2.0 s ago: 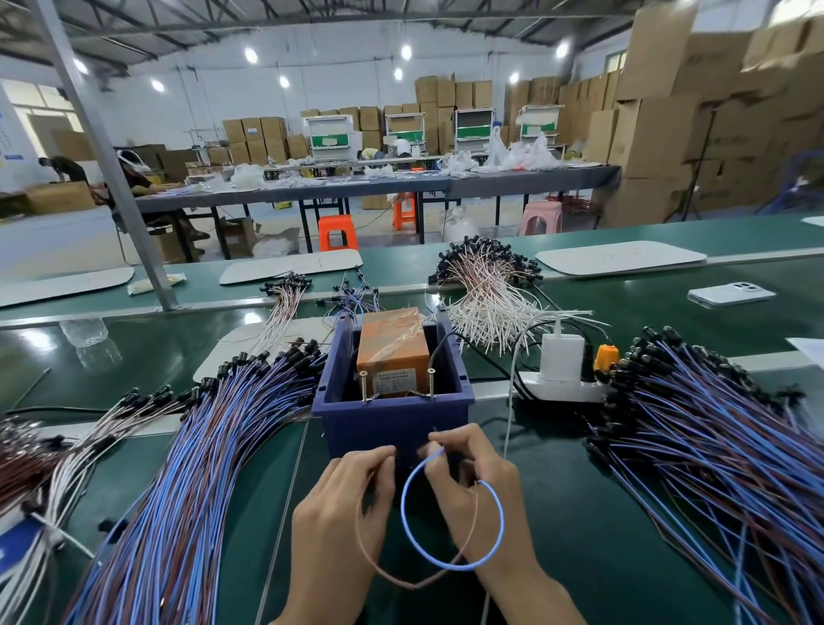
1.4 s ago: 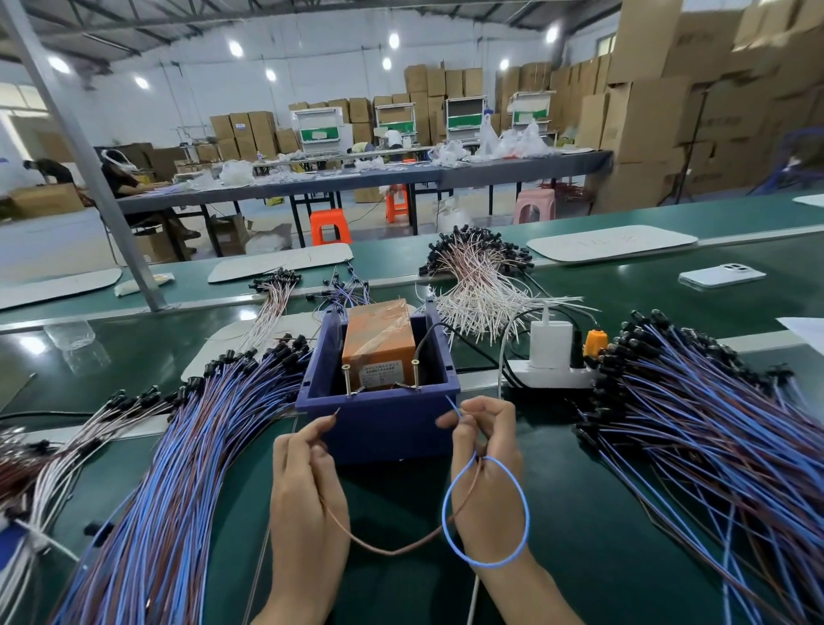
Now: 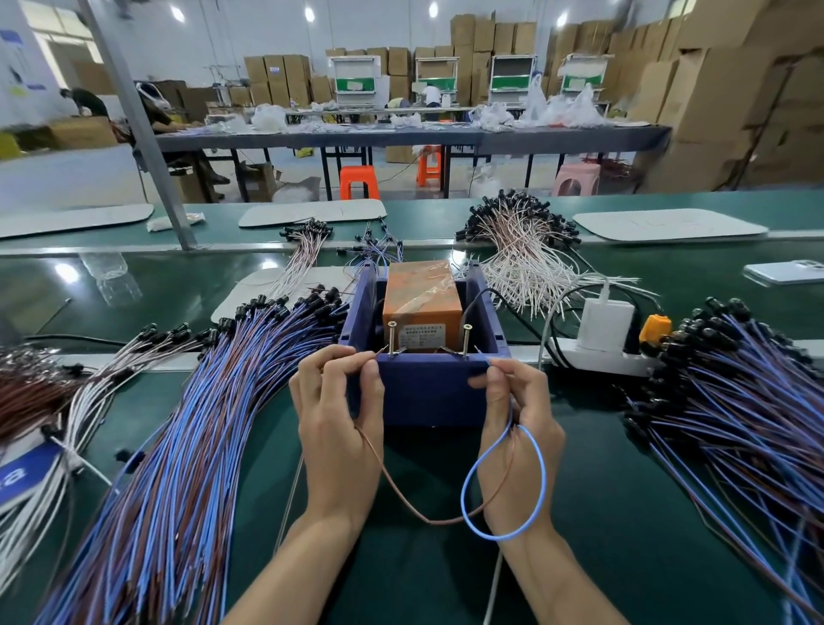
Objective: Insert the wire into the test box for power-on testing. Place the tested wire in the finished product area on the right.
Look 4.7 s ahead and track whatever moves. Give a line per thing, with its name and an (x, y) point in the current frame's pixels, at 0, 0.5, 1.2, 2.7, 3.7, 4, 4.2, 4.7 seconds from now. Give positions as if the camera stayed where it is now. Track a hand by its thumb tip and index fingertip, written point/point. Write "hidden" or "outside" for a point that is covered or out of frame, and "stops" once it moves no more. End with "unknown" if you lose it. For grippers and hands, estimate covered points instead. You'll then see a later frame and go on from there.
blue and brown wire with black connector: (469, 523) (465, 524) (464, 523) (467, 525) (440, 543) (626, 416) outside (812, 345)
left hand: (372, 367)/(373, 361) (373, 368)/(374, 361) (374, 368)/(375, 360) (364, 369)/(371, 361) (386, 446)/(392, 412) (674, 356)/(636, 372) outside outside
right hand: (504, 371)/(496, 361) (501, 372)/(492, 362) (496, 373)/(488, 363) (496, 375)/(490, 367) (538, 448)/(507, 411) (627, 326)/(656, 216) (740, 285)/(743, 207) outside/(788, 216)

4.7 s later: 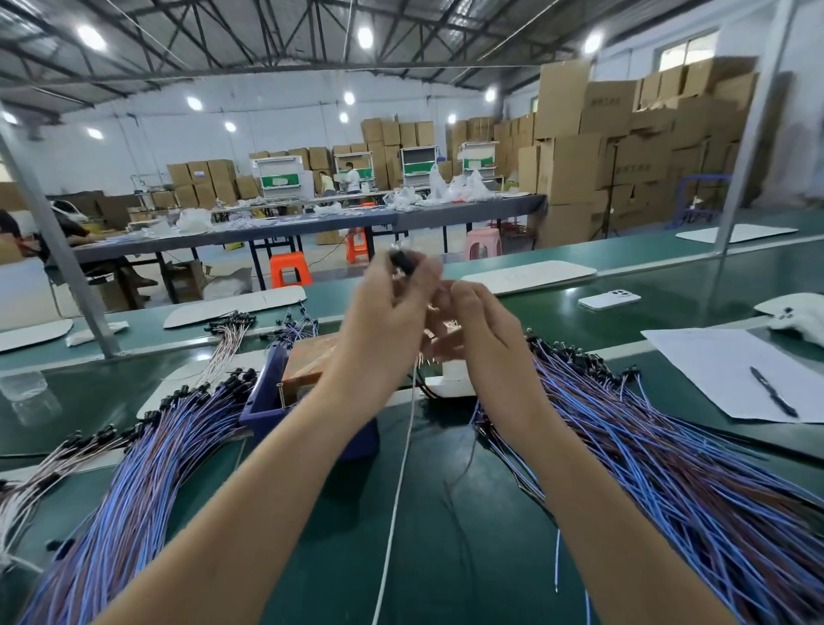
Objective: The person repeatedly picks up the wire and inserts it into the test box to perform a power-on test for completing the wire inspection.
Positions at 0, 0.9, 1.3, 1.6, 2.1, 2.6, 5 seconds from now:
blue and brown wire with black connector: (444, 350) (612, 400) hidden hidden hidden hidden hidden
left hand: (435, 257)/(435, 272) (530, 337)/(526, 343) (419, 436)/(412, 458) (263, 468)/(246, 498) (183, 409)/(185, 416) (189, 400)/(188, 407) unknown
right hand: (458, 287)/(430, 293) (655, 400)/(653, 395) (448, 406)/(436, 403) (312, 457)/(304, 456) (301, 467)/(284, 473) (316, 454)/(297, 452) unknown

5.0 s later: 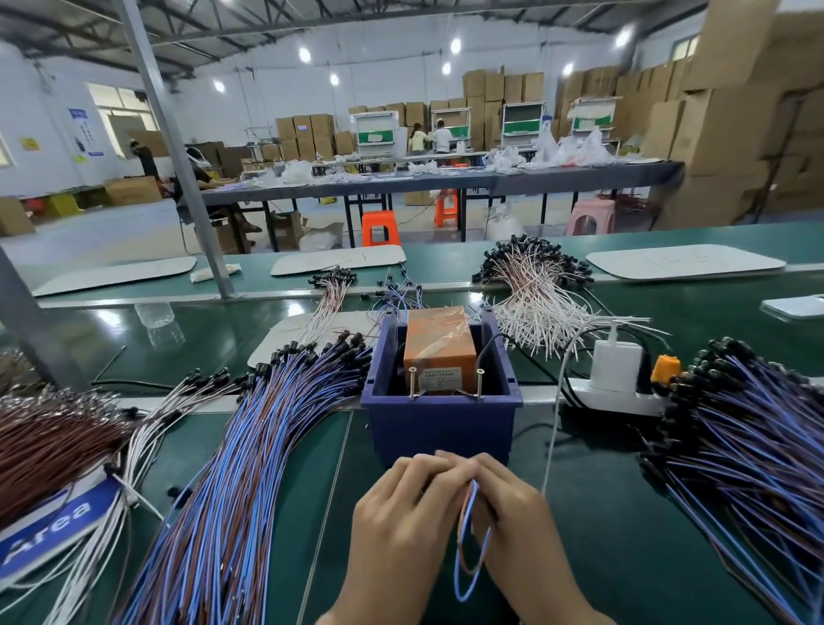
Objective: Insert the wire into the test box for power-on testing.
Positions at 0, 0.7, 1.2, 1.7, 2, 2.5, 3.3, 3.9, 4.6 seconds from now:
blue and brown wire with black connector: hidden (456, 577) (468, 563) (472, 548) (461, 499) (465, 498) (468, 497) (467, 497) (469, 518)

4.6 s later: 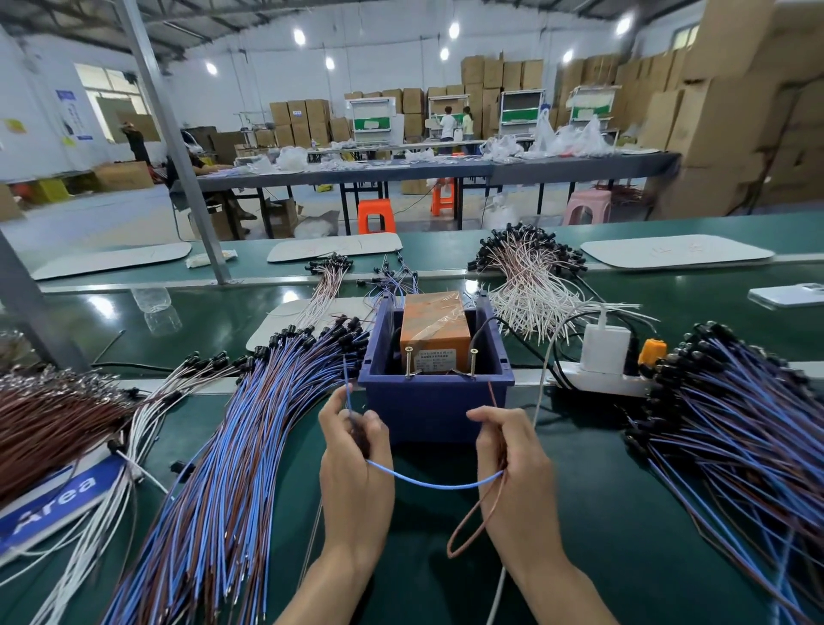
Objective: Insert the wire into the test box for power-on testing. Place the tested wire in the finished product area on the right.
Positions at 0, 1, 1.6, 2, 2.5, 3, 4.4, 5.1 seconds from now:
blue and brown wire with black connector: (461, 487) (539, 467) (698, 328) outside outside hidden hidden hidden
left hand: (373, 413)/(359, 388) (543, 468)/(528, 448) (693, 201)/(740, 236) (762, 263)/(776, 276) (780, 335)/(722, 364) (535, 461)/(535, 459) (231, 398)/(233, 389) (244, 300)/(248, 296)
right hand: (484, 425)/(470, 415) (538, 461)/(532, 393) (724, 346)/(656, 340) outside outside (564, 456)/(555, 407) (452, 452)/(427, 445) (461, 438)/(438, 427)

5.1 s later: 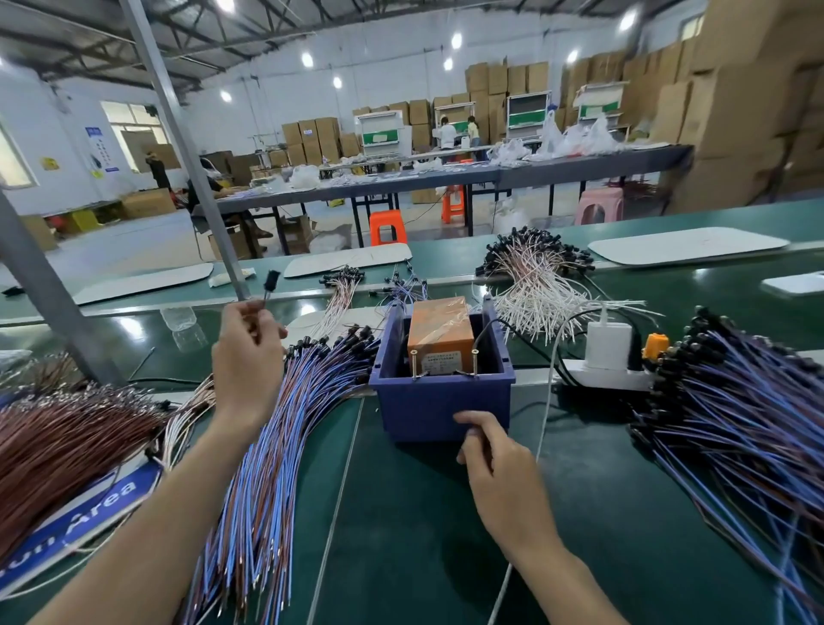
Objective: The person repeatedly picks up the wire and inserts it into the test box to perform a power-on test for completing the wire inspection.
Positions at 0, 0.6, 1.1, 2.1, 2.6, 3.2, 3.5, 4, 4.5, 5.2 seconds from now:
blue and brown wire with black connector: (255, 387) (375, 503) (495, 451) (506, 537) (494, 513) (492, 500) (492, 493) (493, 504) (480, 459) (476, 471)
left hand: (265, 312)/(269, 308) (479, 446)/(484, 441) (489, 455)/(498, 432) (481, 444)/(483, 408) (463, 445)/(458, 409) (461, 449)/(463, 417) (464, 444)/(465, 415) (395, 422)/(392, 377) (392, 393)/(399, 401) (408, 399)/(408, 381)
right hand: (469, 432)/(447, 422) (535, 438)/(498, 395) (554, 404)/(535, 387) (465, 451)/(444, 429) (456, 437)/(447, 416) (463, 439)/(453, 428) (474, 421)/(457, 424) (530, 408)/(522, 399) (509, 392)/(500, 386) (497, 392)/(490, 384)

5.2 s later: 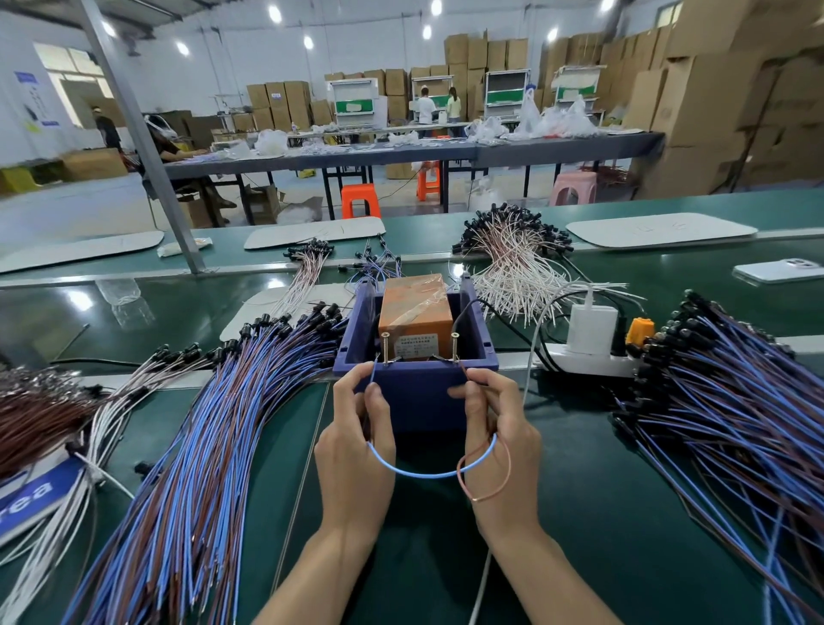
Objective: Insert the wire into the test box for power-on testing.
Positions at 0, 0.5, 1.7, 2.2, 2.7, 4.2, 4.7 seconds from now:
blue and brown wire with black connector: (451, 474) (450, 474) (449, 474) (453, 492) (408, 509) (805, 298) outside
left hand: (375, 392)/(375, 371) (376, 392)/(376, 372) (376, 391)/(375, 372) (373, 407)/(379, 391) (334, 492)/(330, 413) (713, 194)/(724, 213) (772, 320)/(721, 354)
right hand: (476, 385)/(468, 376) (474, 389)/(468, 377) (476, 388)/(468, 377) (491, 402)/(476, 395) (484, 467)/(446, 399) outside outside

